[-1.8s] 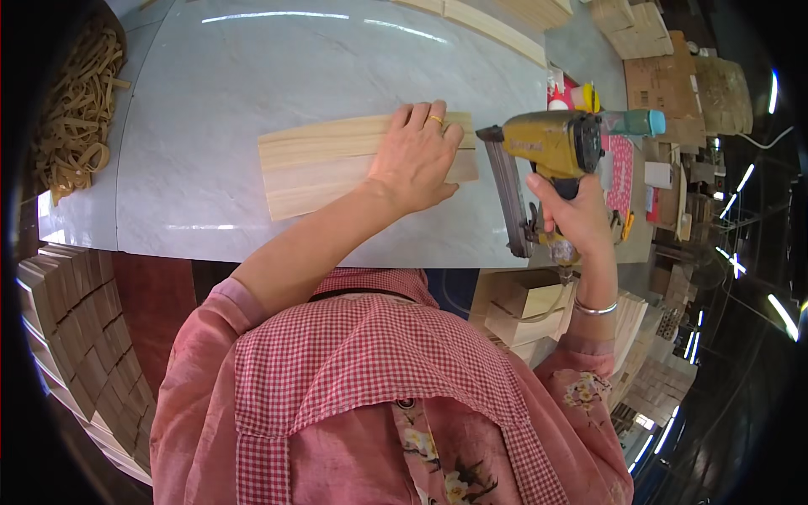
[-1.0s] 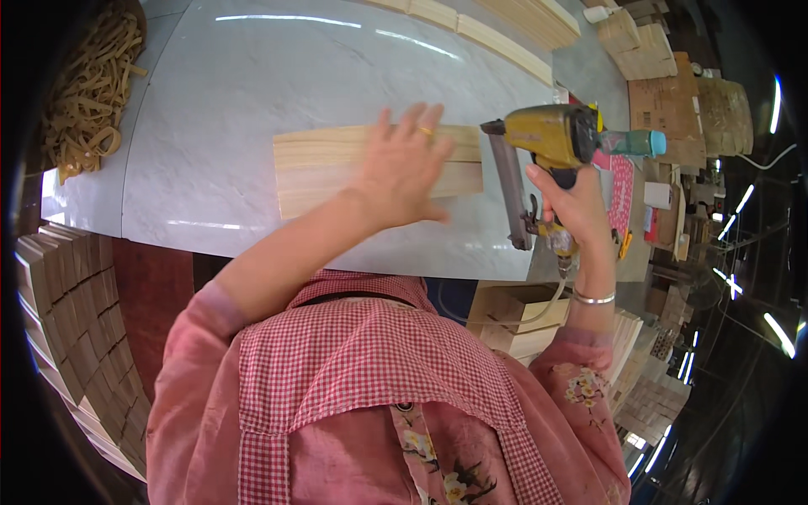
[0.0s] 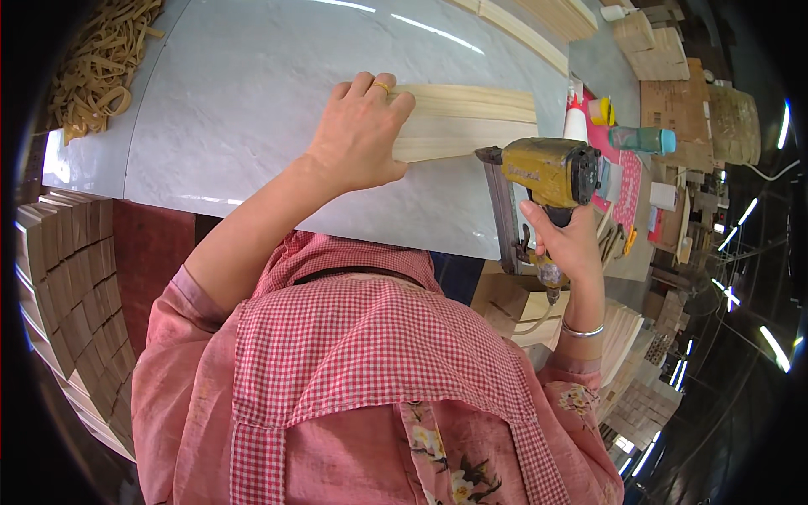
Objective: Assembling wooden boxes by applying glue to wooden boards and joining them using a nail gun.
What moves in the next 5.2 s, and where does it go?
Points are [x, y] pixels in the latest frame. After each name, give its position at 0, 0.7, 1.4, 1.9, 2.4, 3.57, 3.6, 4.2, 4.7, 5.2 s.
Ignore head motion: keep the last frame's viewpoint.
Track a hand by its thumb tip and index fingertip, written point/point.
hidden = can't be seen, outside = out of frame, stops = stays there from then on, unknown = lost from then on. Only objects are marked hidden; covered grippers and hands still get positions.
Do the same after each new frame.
wooden box with base: [452, 122] [441, 121] [440, 116] [429, 112] [419, 108] [421, 124] [425, 123] [431, 128] [431, 130] [447, 106]
yellow pneumatic nail gun: [543, 183] [472, 205] [480, 194] [467, 163] [463, 153] [489, 75] [502, 77] [539, 102] [540, 98] [598, 164]
left hand: [389, 146]/[393, 113] [371, 165]/[387, 98] [376, 162]/[375, 85] unknown
right hand: [526, 206]/[531, 213] [459, 233]/[467, 215] [451, 226]/[460, 209] [443, 198]/[452, 181] [446, 195]/[461, 182] [480, 114]/[492, 106] [489, 115]/[501, 109] [528, 132]/[537, 137] [527, 127]/[536, 133] [580, 187]/[586, 179]

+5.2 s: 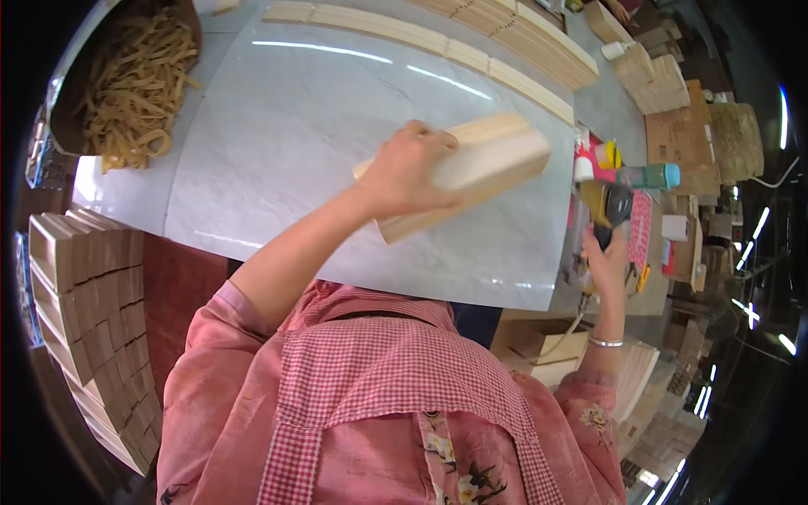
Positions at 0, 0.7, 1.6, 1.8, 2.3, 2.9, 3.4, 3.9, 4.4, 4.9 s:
wooden box with base: [465, 170] [316, 144] [70, 404] [71, 377] hidden hidden hidden hidden hidden hidden
yellow pneumatic nail gun: [603, 211] [586, 250] hidden hidden [589, 272] stops
foldable wooden frame strip: [436, 44] [436, 44] [436, 44] [436, 44] [436, 44] [436, 44] [473, 41] [443, 63] [445, 124] [386, 198]
left hand: [451, 192]/[445, 149] [311, 236]/[317, 214] [97, 404]/[83, 391] [97, 385]/[86, 369] [86, 375]/[70, 367] [130, 277]/[118, 270] [222, 143]/[232, 108] [272, 33]/[288, 17] [275, 160]/[281, 143] [312, 162]/[312, 142]
right hand: [587, 234]/[594, 226] [582, 264]/[598, 257] [552, 214]/[561, 198] [546, 195]/[556, 192] [520, 203]/[536, 187] [582, 207]/[592, 195] [533, 100]/[530, 86] [577, 177]/[577, 168] [521, 186]/[516, 155] [403, 211]/[408, 200]

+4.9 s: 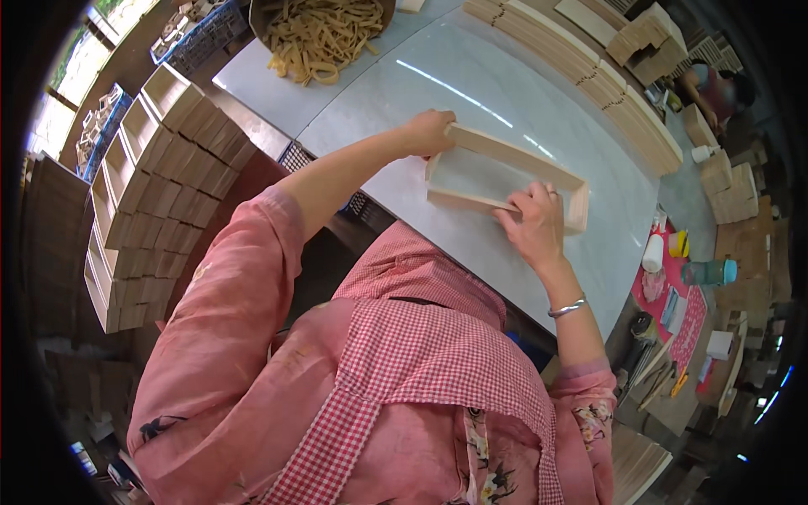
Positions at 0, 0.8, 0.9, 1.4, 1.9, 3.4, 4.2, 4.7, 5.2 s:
foldable wooden frame strip: [505, 181] [506, 185] [504, 184] [507, 185] [508, 190] [522, 183] [522, 189] stops
tan rubber band: hidden hidden hidden hidden hidden hidden [345, 90] [520, 227] [533, 150]
left hand: [447, 147]/[449, 136] [464, 147]/[455, 132] [466, 148]/[454, 134] [467, 150]/[458, 137] [414, 199]/[446, 132] [440, 184]/[486, 139] [338, 73]/[335, 75] [508, 233]/[500, 226] [438, 171]/[453, 129]

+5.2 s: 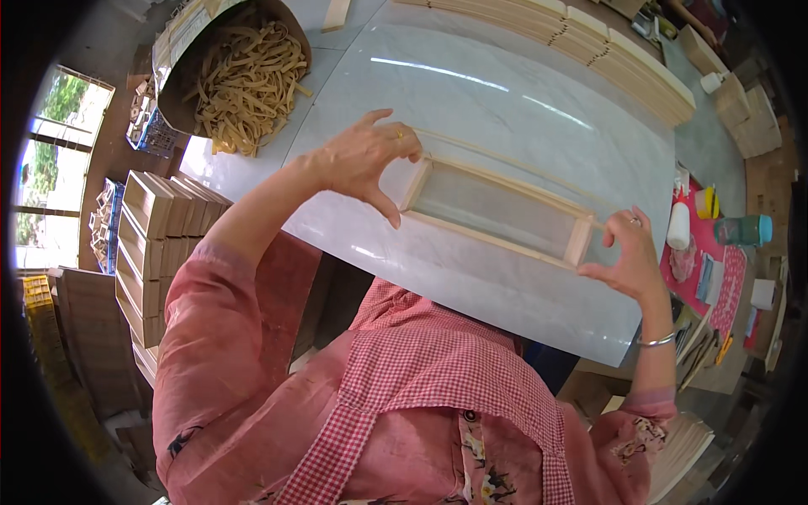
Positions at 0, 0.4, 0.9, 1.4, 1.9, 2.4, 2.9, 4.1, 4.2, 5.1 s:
tan rubber band: [502, 159] [495, 194] hidden hidden hidden hidden hidden hidden hidden hidden
white glue bottle with red nozzle: [679, 225] [679, 225] [679, 225] [679, 225] [679, 225] [679, 225] [679, 225] [545, 217] [545, 217] [554, 213]
crumpled pink rag: [682, 263] [682, 263] [682, 263] [682, 263] [682, 263] [682, 263] [682, 263] [683, 244] [679, 244] [689, 249]
left hand: [399, 217]/[403, 162] [399, 224]/[409, 171] [398, 218]/[407, 199] [399, 192]/[416, 171] [413, 150]/[422, 165] [402, 225]/[414, 158] [406, 214]/[422, 146] [610, 251]/[602, 228] [601, 263]/[596, 238] [584, 260]/[598, 223]
right hand: [580, 272]/[613, 250] [574, 280]/[601, 255] [567, 265]/[578, 277] [582, 232]/[581, 225] [613, 218]/[607, 220] [579, 284]/[608, 221] [564, 273]/[590, 210] [672, 245]/[685, 242] [672, 248]/[681, 246] [696, 249]/[704, 252]

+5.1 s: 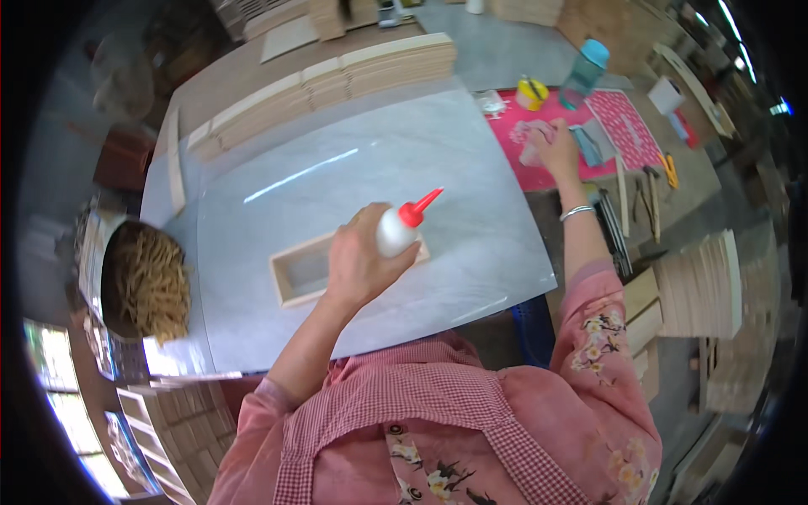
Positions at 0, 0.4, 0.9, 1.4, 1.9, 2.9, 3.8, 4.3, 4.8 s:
white glue bottle with red nozzle: [396, 229] [393, 207] [380, 230] [350, 254] [339, 247] [369, 214] [465, 191] [487, 216] [418, 258]
left hand: [408, 247]/[391, 215] [373, 214]/[373, 196] [390, 314]/[369, 281] [395, 317]/[378, 289] [393, 319]/[378, 293] [389, 319]/[374, 295] [383, 320]/[370, 298] stops
right hand: [537, 134]/[550, 128] [375, 265]/[389, 216] [355, 254]/[362, 217] [327, 268]/[334, 240] [316, 255]/[328, 232] [350, 218]/[370, 197] [460, 188]/[481, 176] [485, 210]/[502, 197] [421, 255]/[434, 236]

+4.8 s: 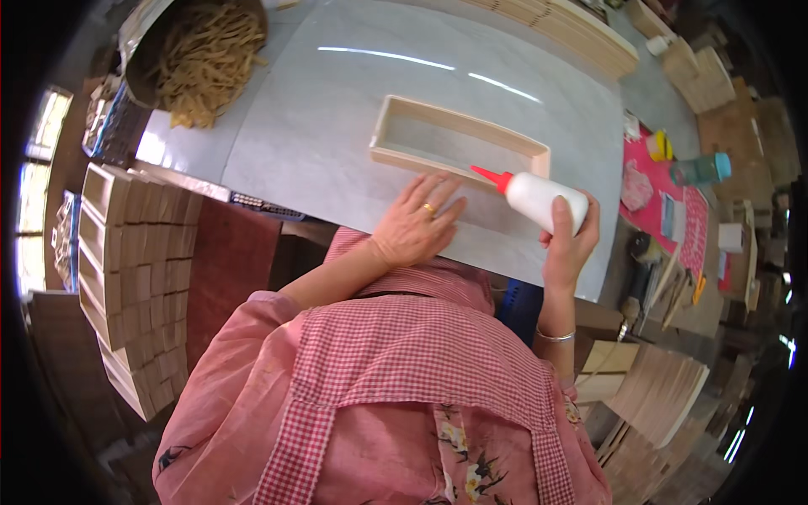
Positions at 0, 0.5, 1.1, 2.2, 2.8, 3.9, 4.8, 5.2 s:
white glue bottle with red nozzle: [543, 201] [447, 158] [540, 201] [636, 192] [631, 154] [639, 162] stops
thin flat wooden panel: hidden hidden hidden [616, 355] [616, 355] [614, 356] [605, 213] [477, 148]
left hand: [451, 226]/[461, 199] [452, 229]/[458, 202] [452, 227]/[457, 204] [442, 228]/[450, 205] [428, 232]/[439, 210] [421, 213]/[435, 194] [494, 191]/[496, 158] [393, 130]/[405, 129]
right hand: [556, 201]/[566, 194] [458, 157]/[481, 144] [551, 197]/[567, 192] [622, 203]/[635, 213] [639, 158]/[636, 172] [597, 336]/[594, 361] [633, 275]/[629, 281] [545, 200]/[561, 163]

